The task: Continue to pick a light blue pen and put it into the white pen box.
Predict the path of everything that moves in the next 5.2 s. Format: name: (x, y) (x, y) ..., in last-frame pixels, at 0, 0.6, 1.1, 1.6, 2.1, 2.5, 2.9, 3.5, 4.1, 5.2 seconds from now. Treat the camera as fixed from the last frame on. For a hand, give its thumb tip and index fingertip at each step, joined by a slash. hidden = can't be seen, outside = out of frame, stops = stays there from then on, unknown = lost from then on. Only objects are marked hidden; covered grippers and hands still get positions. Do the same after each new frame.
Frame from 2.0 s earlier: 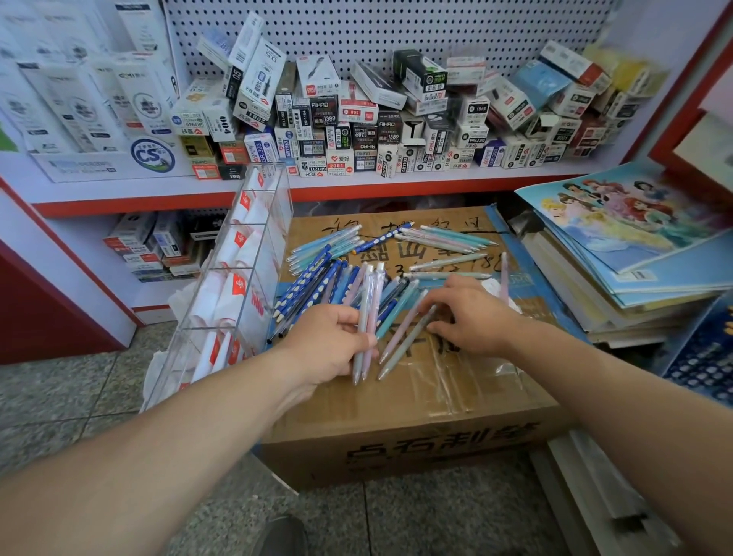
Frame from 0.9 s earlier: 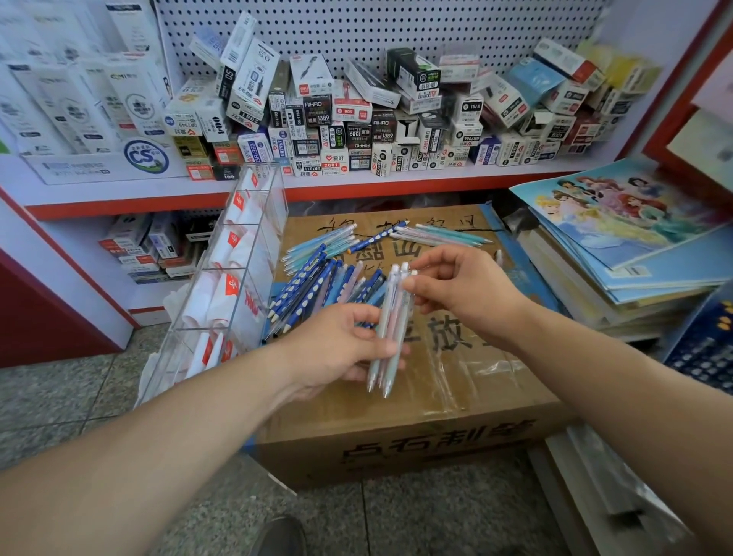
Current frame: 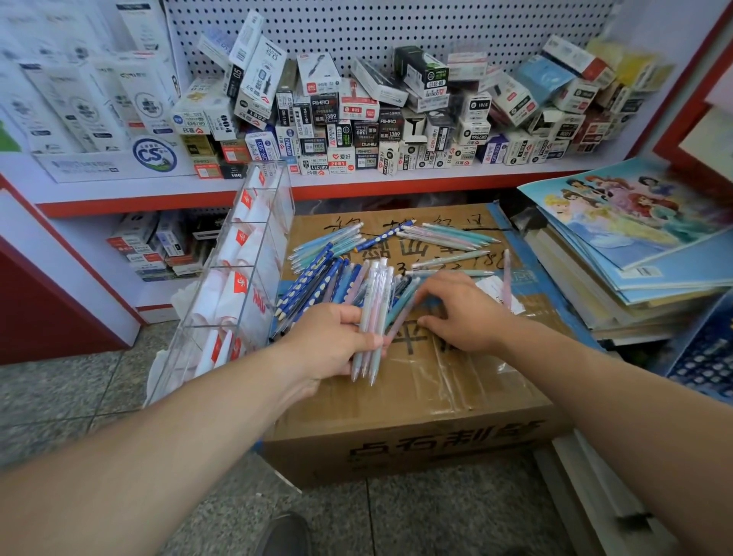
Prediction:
bunch of pastel pens: (373, 319) (372, 318) (413, 316) (430, 335) (428, 320) (428, 315) (473, 306) outside outside outside
pale pink pen: (400, 321) (412, 340) (443, 328) (453, 341) (451, 324) (452, 317) (516, 312) hidden hidden hidden
pink pen with white top: (506, 279) (506, 279) (506, 279) (506, 279) (519, 274) (519, 271) (580, 251) hidden outside hidden
left hand: (383, 343)/(384, 324) (379, 344)/(383, 325) (416, 343)/(427, 329) (438, 366)/(444, 340) (440, 349)/(443, 323) (441, 341)/(441, 315) (489, 332)/(488, 306) outside outside outside
right hand: (417, 320)/(413, 303) (422, 342)/(417, 332) (441, 284)/(443, 297) (433, 295)/(445, 305) (497, 283)/(518, 288) (509, 287)/(512, 296) (546, 272)/(549, 269) outside outside outside

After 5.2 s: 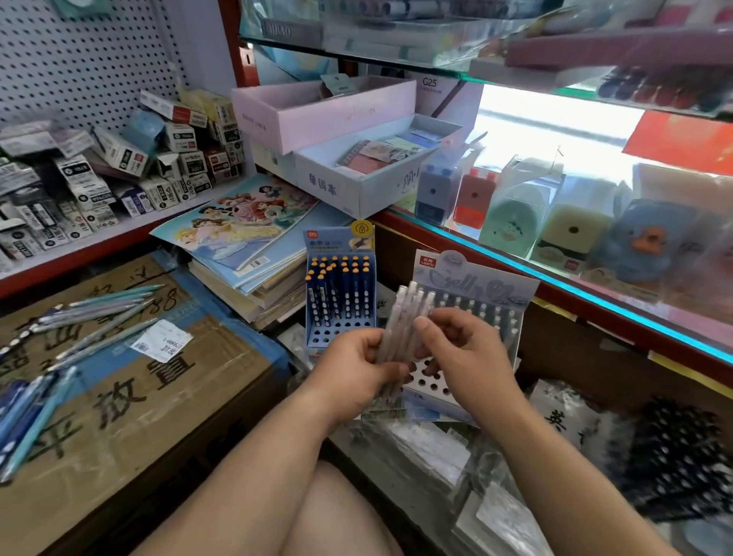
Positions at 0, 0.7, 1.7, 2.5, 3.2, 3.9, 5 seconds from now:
bunch of pastel pens: (402, 332) (392, 332) (409, 338) (411, 337) (413, 341) (427, 347) (433, 342)
left hand: (400, 369)/(409, 352) (399, 368)/(404, 347) (411, 377)/(419, 361) (415, 381)/(421, 361) (421, 383)/(428, 359) (436, 395)/(446, 373) (437, 377)/(424, 363)
right hand: (420, 321)/(415, 322) (444, 334)/(444, 341) (445, 331)/(442, 343) (466, 333)/(471, 335) (452, 350)/(453, 346) (480, 346)/(475, 338) (464, 355)/(461, 349)

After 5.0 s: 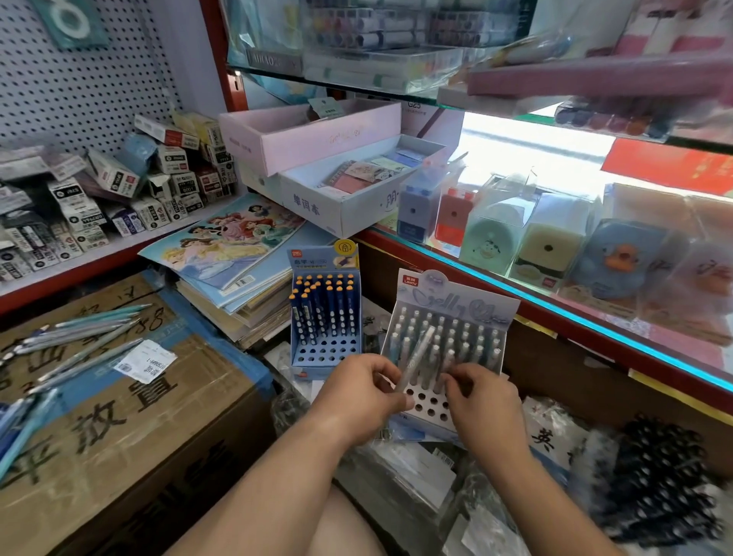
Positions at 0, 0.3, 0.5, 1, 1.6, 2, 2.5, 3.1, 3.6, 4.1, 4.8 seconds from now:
light blue pen: (27, 431) (27, 431) (27, 431) (27, 431) (27, 431) (27, 431) (27, 431) (27, 431) (27, 431) (57, 451) outside
left hand: (417, 397)/(404, 383) (412, 386)/(406, 377) (432, 395)/(434, 387) (427, 381)/(418, 376) (386, 388)/(383, 366) (378, 384)/(379, 365) (359, 382)/(359, 365) (14, 442)/outside outside outside outside
right hand: (446, 373)/(444, 367) (450, 368)/(449, 369) (441, 360)/(440, 350) (471, 361)/(476, 354) (463, 365)/(469, 363) (450, 369)/(460, 370) (424, 392)/(428, 385) (106, 436)/(111, 364) outside/(6, 420) (25, 443)/(39, 430) outside

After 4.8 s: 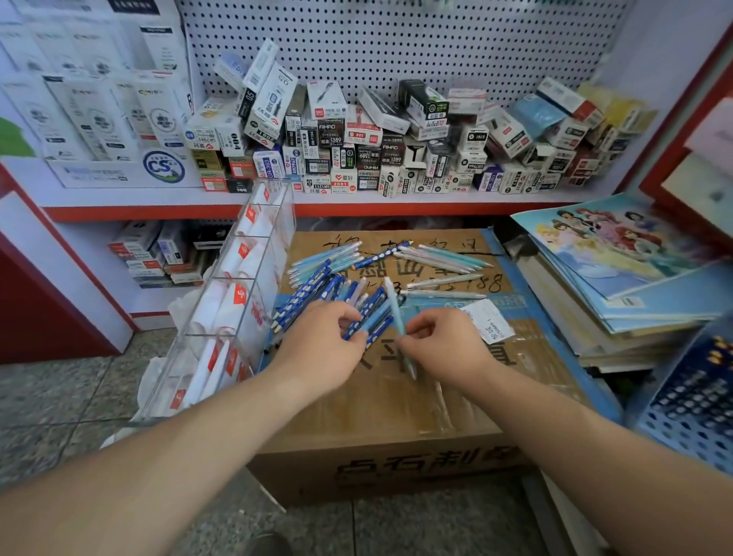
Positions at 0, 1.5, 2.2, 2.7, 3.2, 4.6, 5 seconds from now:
light blue pen: (399, 324) (388, 323) (385, 331) (388, 333) (379, 331) (379, 330) (373, 329)
pale grey-green pen: (444, 295) (398, 324) (392, 330) hidden hidden hidden hidden
pale grey pen: (447, 281) (447, 281) (431, 286) (404, 324) (397, 324) hidden hidden
translucent grey pen: (438, 258) (438, 258) (438, 258) (438, 258) (428, 254) (403, 312) (399, 316)
left hand: (366, 327)/(363, 314) (403, 324)/(412, 326) (397, 325)/(401, 327) (411, 339)/(417, 322) (407, 342)/(404, 326) (403, 339)/(410, 319) (400, 341)/(408, 320)
right hand: (395, 339)/(402, 337) (412, 322)/(415, 326) (439, 286)/(439, 285) (400, 319)/(407, 318) (442, 263)/(445, 254) (404, 322)/(403, 331) (399, 322)/(408, 332)

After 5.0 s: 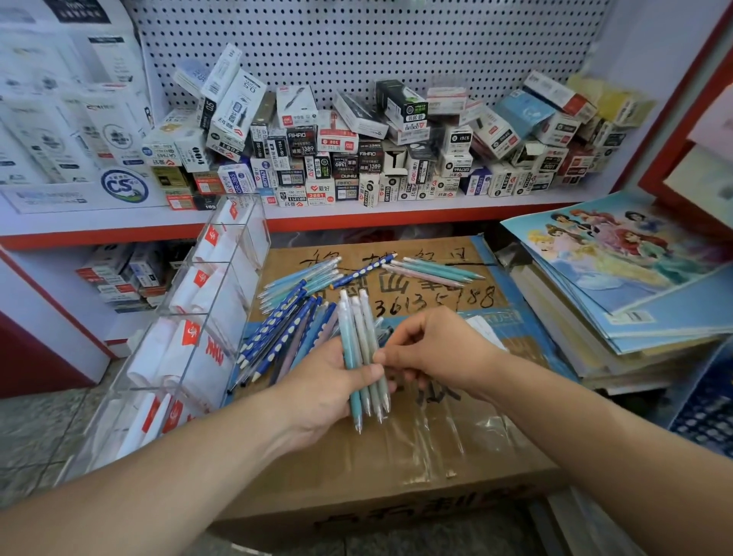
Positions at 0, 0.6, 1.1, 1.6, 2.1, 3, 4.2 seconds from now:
light blue pen: (349, 361) (349, 358) (349, 363) (425, 370) outside outside outside
bunch of blue and grey pens: (362, 355) (361, 350) (363, 353) (438, 363) outside outside outside
light pink pen: (423, 276) (414, 274) (401, 295) (562, 324) hidden outside hidden
left hand: (380, 374)/(389, 349) (376, 366)/(382, 347) (380, 369)/(384, 346) (459, 380)/(465, 356) outside outside outside
right hand: (376, 354)/(388, 365) (436, 277)/(443, 268) (415, 299)/(418, 292) (522, 336)/(531, 338) outside outside outside

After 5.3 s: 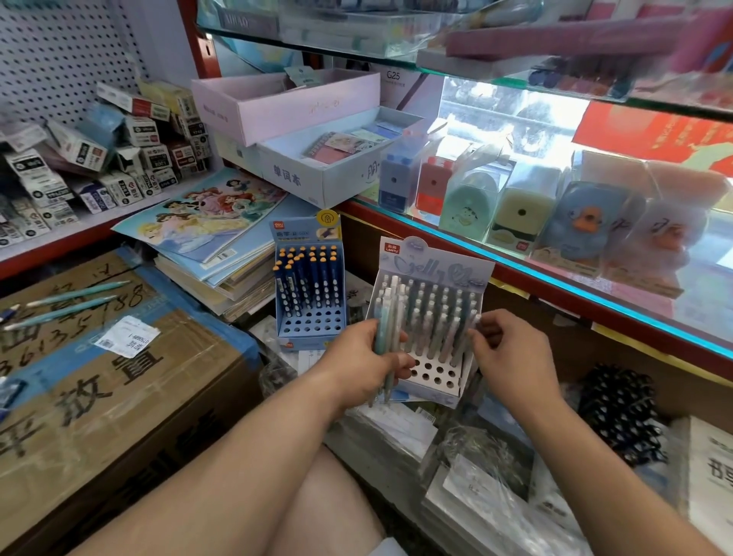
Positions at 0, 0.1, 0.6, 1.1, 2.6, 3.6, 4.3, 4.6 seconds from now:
light blue pen: (383, 329) (381, 329) (361, 332) (308, 321) (345, 320) (355, 316) (408, 317) (407, 327)
bunch of blue and grey pens: (391, 327) (389, 328) (375, 328) (319, 316) hidden hidden hidden hidden
left hand: (405, 356)/(405, 339) (403, 356)/(405, 339) (382, 356)/(385, 325) (333, 343)/(335, 331) (363, 348)/(369, 317) (356, 337)/(352, 330) (366, 328)/(362, 315) (370, 352)/(362, 326)
right hand: (471, 329)/(473, 320) (470, 330)/(470, 326) (421, 305)/(418, 296) (393, 286)/(386, 290) (402, 283)/(395, 295) (378, 322)/(392, 327) (421, 300)/(426, 295) (414, 316)/(419, 312)

